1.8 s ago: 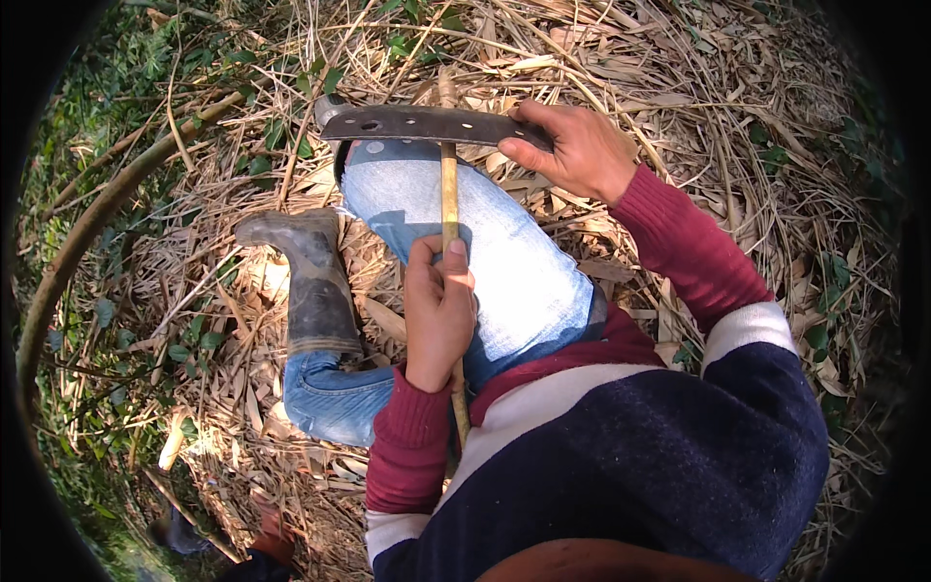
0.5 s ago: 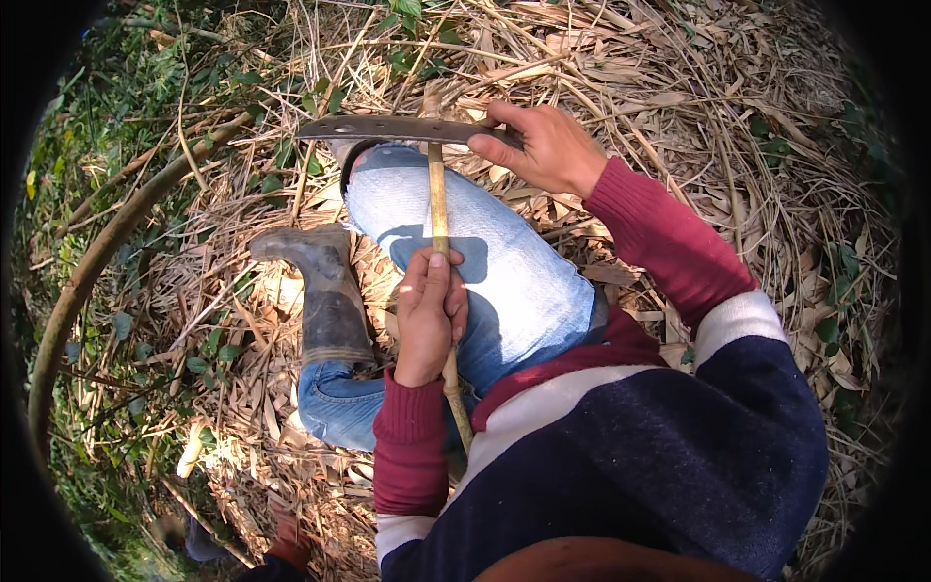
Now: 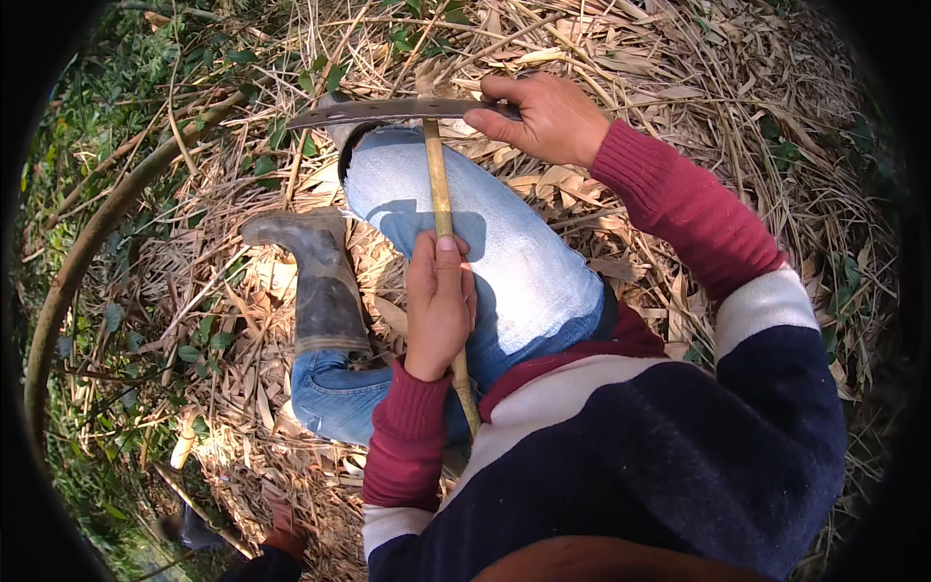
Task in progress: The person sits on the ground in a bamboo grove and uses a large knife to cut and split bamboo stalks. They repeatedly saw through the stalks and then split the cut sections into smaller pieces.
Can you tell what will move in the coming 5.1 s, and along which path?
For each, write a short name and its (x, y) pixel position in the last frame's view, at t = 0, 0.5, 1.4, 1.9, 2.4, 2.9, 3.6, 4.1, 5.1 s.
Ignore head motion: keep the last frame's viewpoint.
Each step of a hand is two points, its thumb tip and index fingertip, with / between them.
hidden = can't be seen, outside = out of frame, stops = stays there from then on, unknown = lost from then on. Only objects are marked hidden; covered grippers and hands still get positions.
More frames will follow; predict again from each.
large knife with perforated blade and wooden handle: (433, 109) (441, 111) (431, 113) (428, 112) (418, 116) (422, 94) (448, 89) (606, 260) (606, 260)
thin bamboo stick: (447, 259) (445, 265) (457, 256) (454, 260) (457, 255) (451, 266) (443, 265) (230, 344) (66, 418)
short knobby bamboo end piece: (426, 80) (433, 76) (424, 84) (434, 78) (424, 85) hidden hidden (136, 27) hidden
left hand: (447, 240)/(467, 253) (442, 250)/(469, 255) (466, 244)/(472, 253) (449, 248)/(471, 253) (464, 251)/(474, 253) (456, 245)/(467, 250) (434, 249)/(463, 259) (191, 305)/(250, 296) (67, 400)/(73, 403)
right hand: (469, 124)/(497, 114) (494, 131)/(507, 121) (455, 130)/(499, 114) (485, 119)/(511, 116) (469, 126)/(513, 121) (466, 78)/(475, 111) (505, 88)/(509, 133) (594, 114)/(618, 90) unknown

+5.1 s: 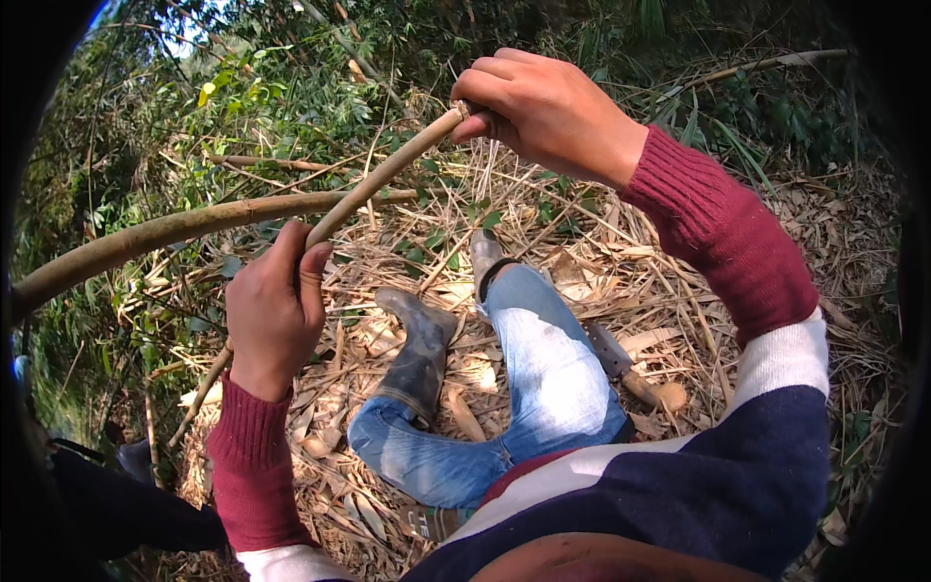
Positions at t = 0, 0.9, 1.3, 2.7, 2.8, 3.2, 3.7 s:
thin bamboo stick: (301, 250) (326, 236) (224, 286) (210, 299) (181, 298) (169, 333) (231, 311)
short knobby bamboo end piece: (470, 106) (423, 153) (523, 126) hidden hidden hidden hidden
left hand: (321, 245)/(311, 252) (327, 225)/(338, 257) (222, 316)/(256, 315) (172, 280)/(224, 282) (126, 276)/(170, 268) (55, 388)/(60, 374) (69, 378)/(60, 352)
right hand: (456, 135)/(481, 105) (396, 158)/(419, 132) (512, 134)/(520, 116) (186, 243)/(188, 205) (225, 238)/(229, 201) (339, 288)/(322, 230) (461, 277)/(443, 240)

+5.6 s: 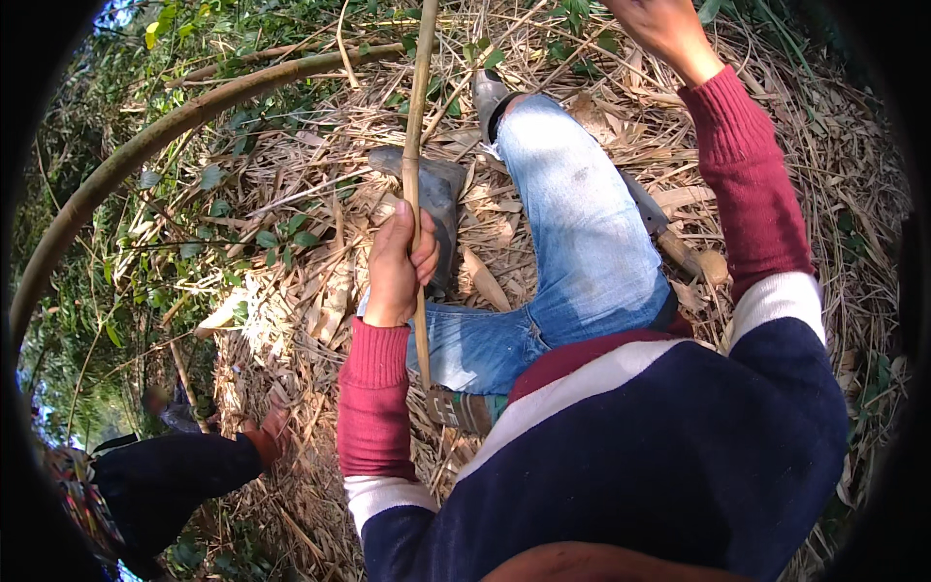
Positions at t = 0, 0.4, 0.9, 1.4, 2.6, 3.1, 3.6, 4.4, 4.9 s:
large knife with perforated blade and wooden handle: (653, 220) (653, 220) (653, 220) (653, 220) (717, 64) (704, 16) (555, 69) (486, 241) (495, 260)
thin bamboo stick: (412, 157) (351, 141) (272, 148) (252, 163) (225, 155) (264, 166) (466, 118) (503, 172) (515, 187)
left hand: (398, 202)/(428, 225) (354, 168)/(381, 182) (277, 196)/(339, 168) (266, 204)/(314, 206) (261, 190)/(262, 179) (272, 211)/(313, 178) (451, 159)/(502, 173) (494, 232)/(524, 258) (512, 252)/(530, 277)
right hand: outside (661, 256)/(676, 227) (664, 246)/(678, 221) (665, 243)/(679, 219) (703, 117)/(701, 117) (683, 64)/(682, 69) (619, 150)/(631, 134) (552, 231)/(567, 207) (563, 236)/(576, 222)

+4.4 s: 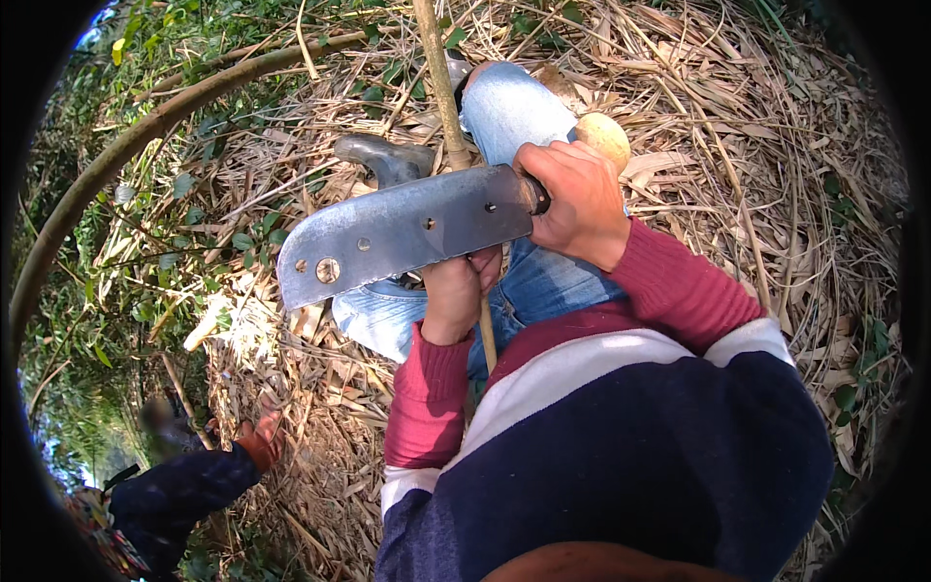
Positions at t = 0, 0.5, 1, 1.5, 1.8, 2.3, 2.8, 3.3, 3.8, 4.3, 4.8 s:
large knife with perforated blade and wooden handle: (444, 220) (456, 238) (460, 246) (469, 250) (471, 242) (460, 245) (452, 241) (456, 217) (454, 217) (452, 233) (460, 201)
thin bamboo stick: (457, 148) (472, 162) (479, 174) (491, 172) (491, 167) (473, 172) (482, 174) (485, 158) (487, 161) (482, 164) (493, 157)
left hand: (453, 210)/(487, 235) (473, 229)/(495, 254) (505, 271)/(506, 259) (480, 228)/(520, 266) (485, 226)/(524, 254) (475, 230)/(506, 241) (488, 233)/(510, 249) (505, 218)/(520, 236) (485, 218)/(513, 225) (491, 229)/(516, 240) (506, 205)/(520, 221)
right hand: (514, 204)/(526, 177) (526, 208)/(539, 192) (540, 215)/(544, 201) (547, 213)/(546, 198) (542, 206)/(551, 189) (543, 228)/(543, 200) (541, 230)/(540, 202) (539, 208)/(546, 183) (546, 221)/(550, 195) (544, 229)/(549, 202) (540, 199)/(549, 180)

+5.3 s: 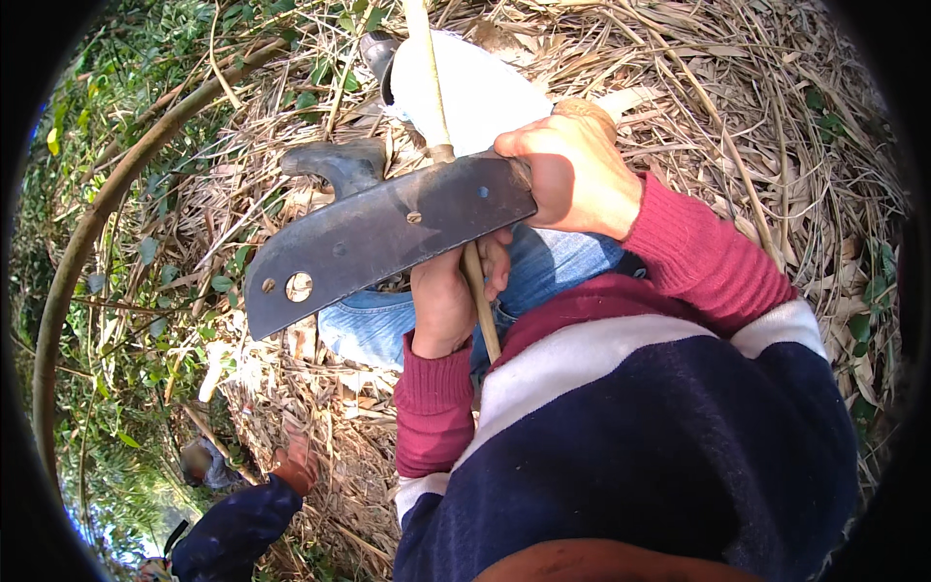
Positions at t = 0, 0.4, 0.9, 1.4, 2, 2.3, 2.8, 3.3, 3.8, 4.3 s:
large knife with perforated blade and wooden handle: (417, 217) (413, 233) (410, 226) (402, 204) (403, 235) (396, 239) (398, 233) (391, 221) (395, 244) (396, 245)
thin bamboo stick: (441, 150) (433, 155) (429, 158) (422, 143) (418, 153) (416, 154) (422, 159) (412, 149) stops
left hand: (450, 210)/(491, 217) (454, 221)/(475, 226) (455, 220)/(482, 228) (439, 207)/(475, 208) (447, 225)/(467, 225) (439, 226)/(465, 228) (452, 219)/(481, 233) (431, 217)/(463, 213) (431, 227)/(465, 224) (429, 232)/(468, 223)
right hand: (512, 194)/(501, 161) (504, 211)/(522, 187) (512, 208)/(518, 180) (497, 179)/(507, 157) (499, 204)/(505, 168) (481, 206)/(504, 172) (498, 199)/(506, 167) (480, 187)/(488, 156) (478, 210)/(503, 172) (484, 212)/(500, 177)

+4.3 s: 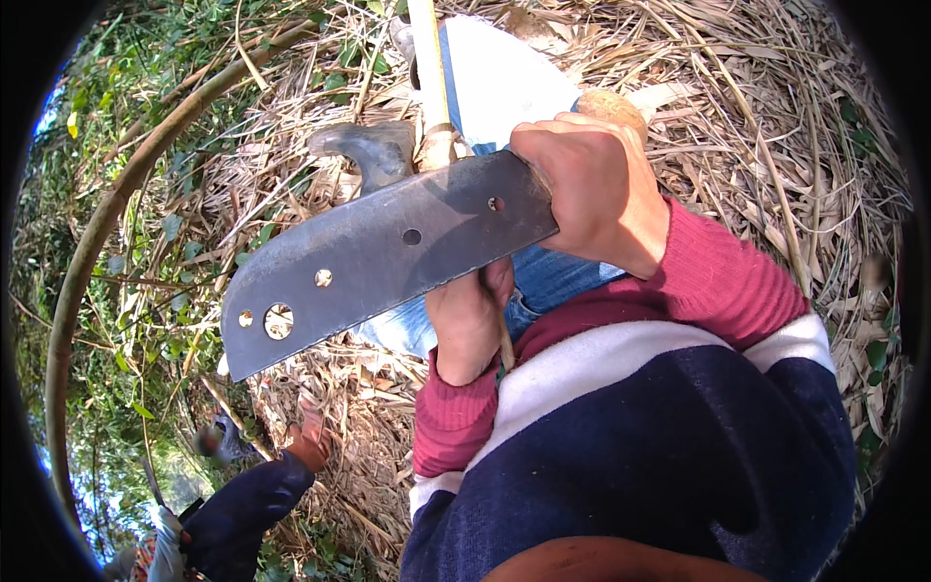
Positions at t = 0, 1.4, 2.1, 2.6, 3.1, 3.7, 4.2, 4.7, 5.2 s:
large knife with perforated blade and wooden handle: (419, 234) (414, 251) (425, 223) (435, 208) (423, 237) (417, 242) (400, 258) (403, 249) (413, 248)
thin bamboo stick: (439, 141) (420, 153) (437, 148) (442, 133) (438, 144) (446, 136) (450, 132) (453, 133) (460, 134)
left hand: (453, 222)/(495, 215) (448, 224)/(480, 224) (470, 211)/(499, 232) (464, 208)/(493, 216) (452, 220)/(486, 207) (451, 217)/(500, 224) (455, 217)/(502, 226) stops
right hand: (512, 204)/(529, 169) (497, 214)/(527, 175) (528, 192)/(528, 151) (520, 176)/(527, 136) (517, 195)/(527, 160) (508, 208)/(532, 167) (485, 212)/(517, 171) (482, 208)/(522, 166) (485, 209)/(527, 168)

